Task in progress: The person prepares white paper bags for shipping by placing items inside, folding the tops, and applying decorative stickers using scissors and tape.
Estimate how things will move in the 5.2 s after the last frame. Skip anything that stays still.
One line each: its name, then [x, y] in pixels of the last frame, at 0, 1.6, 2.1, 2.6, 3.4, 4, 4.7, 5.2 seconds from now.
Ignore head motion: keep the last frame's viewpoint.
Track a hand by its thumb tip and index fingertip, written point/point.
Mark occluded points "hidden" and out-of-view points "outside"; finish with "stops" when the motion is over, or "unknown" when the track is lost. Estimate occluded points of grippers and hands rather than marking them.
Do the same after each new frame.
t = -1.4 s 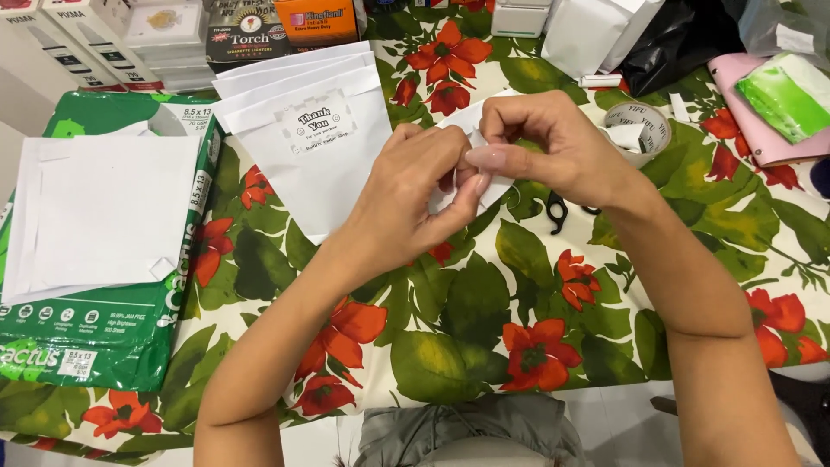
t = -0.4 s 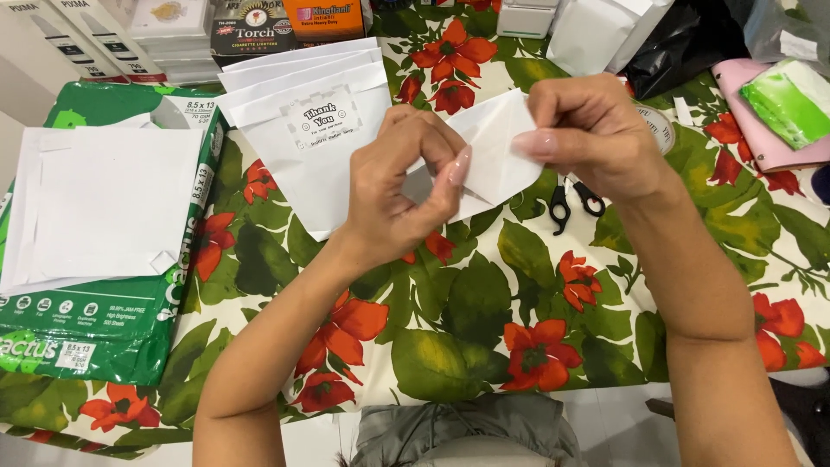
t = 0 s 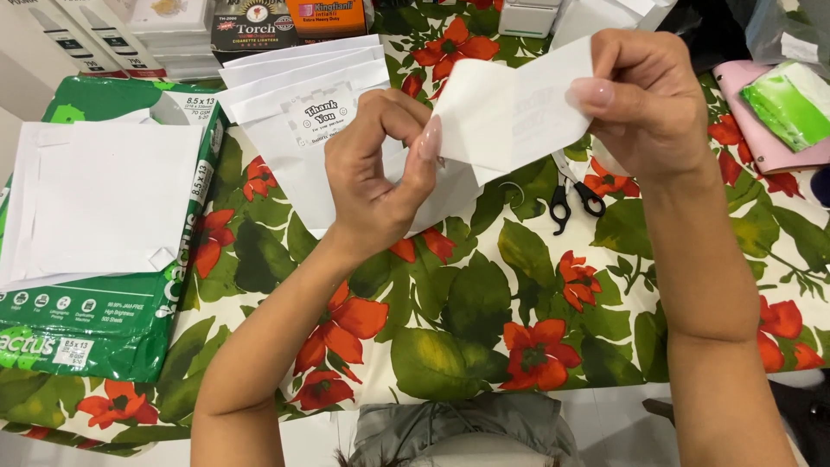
Thank You sticker: [545, 104] hidden hidden [658, 40] [563, 200] [509, 239] [532, 202] [477, 186]
white sticker backing paper: [469, 119] [514, 154] [529, 180] [538, 196] stops
large white paper bag: [447, 192] [447, 192] [447, 192] [447, 192] [447, 192] [447, 192] [447, 192] [439, 167]
left hand: [433, 129]/[421, 158] [505, 168]/[495, 178] [555, 158]/[562, 158] [606, 136]/[629, 113] [547, 219]/[550, 234] [477, 243]/[467, 246] [406, 205]/[403, 182] [409, 167]/[434, 152]

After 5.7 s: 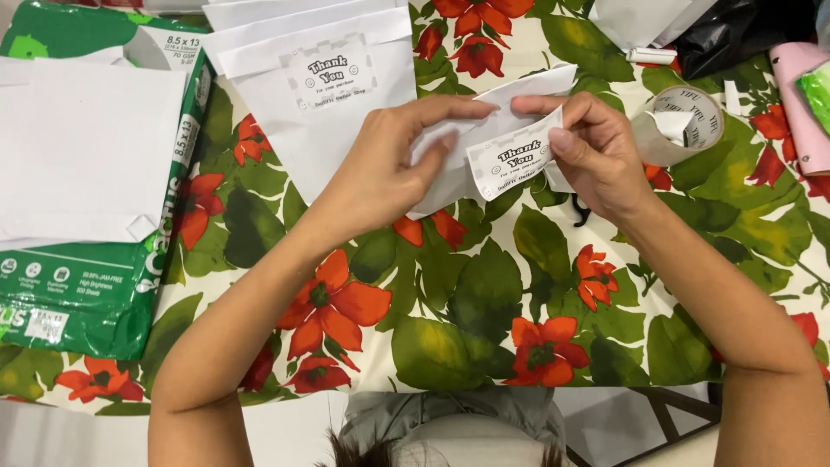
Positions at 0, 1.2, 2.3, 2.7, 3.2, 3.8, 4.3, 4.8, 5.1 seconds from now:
Thank You sticker: [515, 154] [492, 134] [493, 130] [497, 132] [498, 133] [501, 134] [499, 137] [487, 135] [492, 137]
left hand: [441, 138]/[489, 111] [426, 144]/[493, 95] [476, 115]/[451, 95] [476, 116]/[450, 98] [474, 118]/[453, 97] [475, 117]/[455, 97] [474, 117]/[454, 100] [469, 119]/[453, 99] [474, 125]/[457, 98]
right hand: [552, 135]/[559, 137] [527, 119]/[534, 129] [522, 112]/[526, 122] [538, 120]/[531, 127] [530, 150]/[537, 131] [497, 157]/[530, 127] [502, 160]/[531, 125] [518, 160]/[553, 110] [568, 98]/[646, 43]

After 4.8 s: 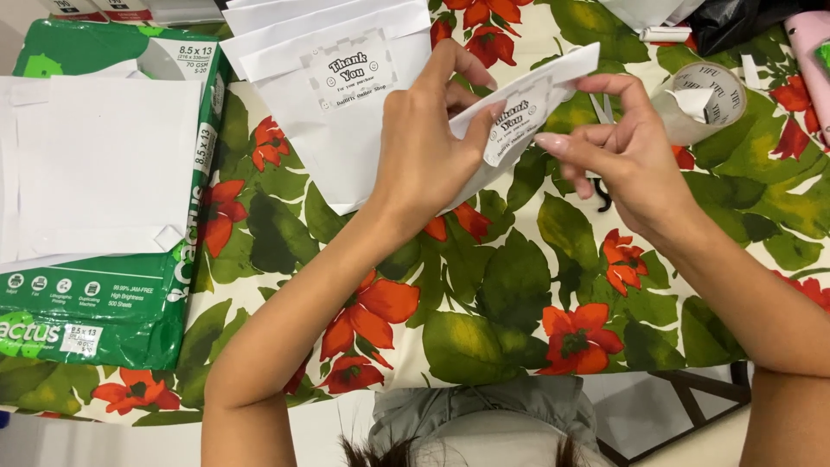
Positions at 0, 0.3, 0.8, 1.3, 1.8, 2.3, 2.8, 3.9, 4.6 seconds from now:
Thank You sticker: [517, 121] [524, 122] [521, 127] [528, 137] [532, 137] [526, 129] [532, 131] [525, 136] [437, 175]
large white paper bag: [503, 132] [512, 133] [517, 135] [519, 150] [525, 150] [519, 144] [524, 144] [515, 152] [431, 198]
left hand: [497, 106]/[482, 87] [503, 111]/[486, 85] [505, 113]/[496, 89] [512, 116]/[499, 87] [510, 135]/[506, 91] [509, 144]/[480, 117] [505, 161]/[484, 120] [491, 127]/[479, 147] [380, 168]/[381, 191]
right hand: [546, 145]/[578, 92] [597, 78]/[679, 14] [539, 104]/[542, 82] [539, 123]/[558, 100] [538, 127]/[563, 35] [529, 138]/[543, 63] [519, 162]/[619, 22] [553, 109]/[556, 101] [492, 111]/[486, 128]

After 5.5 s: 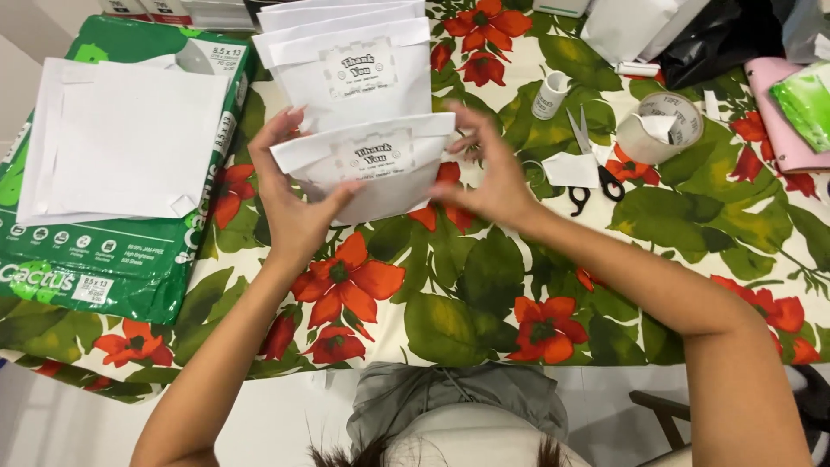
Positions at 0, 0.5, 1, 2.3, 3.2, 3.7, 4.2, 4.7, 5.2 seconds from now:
Thank You sticker: [375, 154] [353, 97] [342, 67] [343, 58] stops
large white paper bag: [370, 169] [355, 137] [344, 106] [343, 91] stops
small white paper bag: [620, 29] [620, 29] [620, 29] [620, 29] [620, 23] [586, 21] [464, 130] [466, 140] [475, 134]
left hand: [359, 182]/[287, 117] [370, 199]/[290, 123] [358, 170]/[296, 102] [348, 152]/[269, 96] [373, 167]/[378, 132] [365, 165]/[372, 135] [368, 166]/[367, 132] [387, 179]/[368, 131] [391, 184]/[372, 134]
right hand: [423, 196]/[447, 114] [391, 197]/[432, 105] [373, 171]/[424, 75] [537, 90]/[539, 51] [600, 79]/[607, 66] [599, 10]/[608, 8] [502, 92]/[501, 94] [480, 132]/[483, 85] [545, 66]/[559, 69]

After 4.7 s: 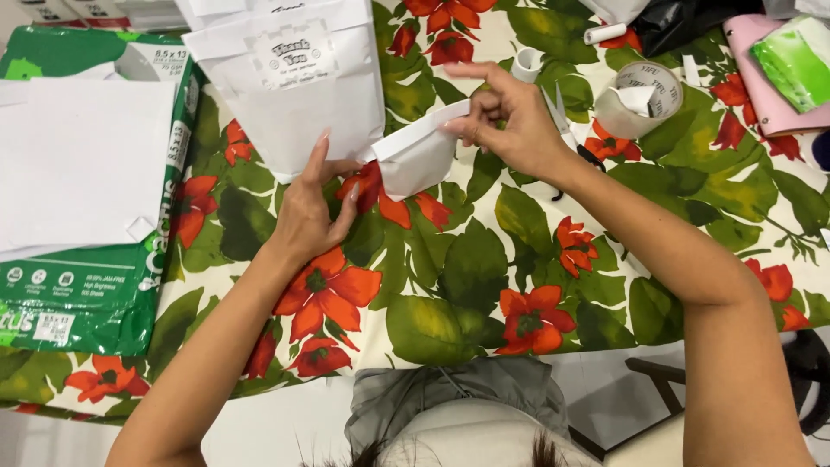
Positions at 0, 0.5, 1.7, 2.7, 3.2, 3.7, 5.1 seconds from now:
white sticker backing paper: [548, 153] [548, 153] [548, 153] [649, 87] [657, 91] stops
curled Thank You sticker: hidden [524, 71] [511, 81] [518, 118] [514, 112] [510, 109] [492, 43]
black-handled scissors: [569, 137] [569, 137] [569, 137] [569, 137] [569, 137] [581, 139] [593, 111]
left hand: [354, 185]/[323, 139] [359, 189]/[329, 141] [522, 105]/[480, 26] [520, 125]/[526, 113] [514, 118]/[523, 105] [508, 112]/[521, 100] [498, 102]/[487, 17]
right hand: [447, 128]/[445, 76] [514, 46]/[529, 49] [526, 85]/[536, 78] [674, 87]/[670, 76] [585, 153]/[603, 137] [565, 177]/[603, 141] [576, 199]/[563, 137]

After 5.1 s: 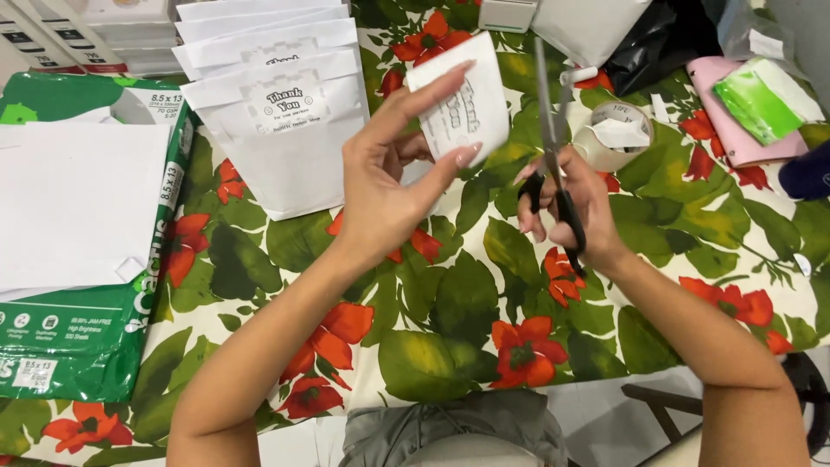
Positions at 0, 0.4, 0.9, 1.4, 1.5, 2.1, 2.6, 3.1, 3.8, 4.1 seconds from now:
curled Thank You sticker: [460, 101] [482, 126] [484, 131] [486, 133] [486, 133] [483, 130] [483, 131] [439, 95] [469, 130] [464, 130]
black-handled scissors: [551, 166] [544, 204] [543, 214] [543, 213] [542, 214] [538, 212] [537, 215] [518, 197] [487, 209] [487, 209]
left hand: [469, 152]/[454, 80] [497, 175]/[478, 107] [504, 175]/[479, 116] [508, 173]/[485, 120] [509, 172]/[485, 120] [506, 173]/[483, 118] [506, 174]/[475, 116] [451, 126]/[423, 67] [478, 157]/[452, 94] [478, 159]/[451, 92]
right hand: [549, 237]/[535, 178] [539, 285]/[504, 213] [525, 290]/[515, 215] [524, 286]/[515, 213] [523, 286]/[515, 213] [518, 282]/[515, 211] [519, 278]/[515, 208] [534, 228]/[544, 197] [520, 139]/[508, 144] [485, 148]/[512, 68]

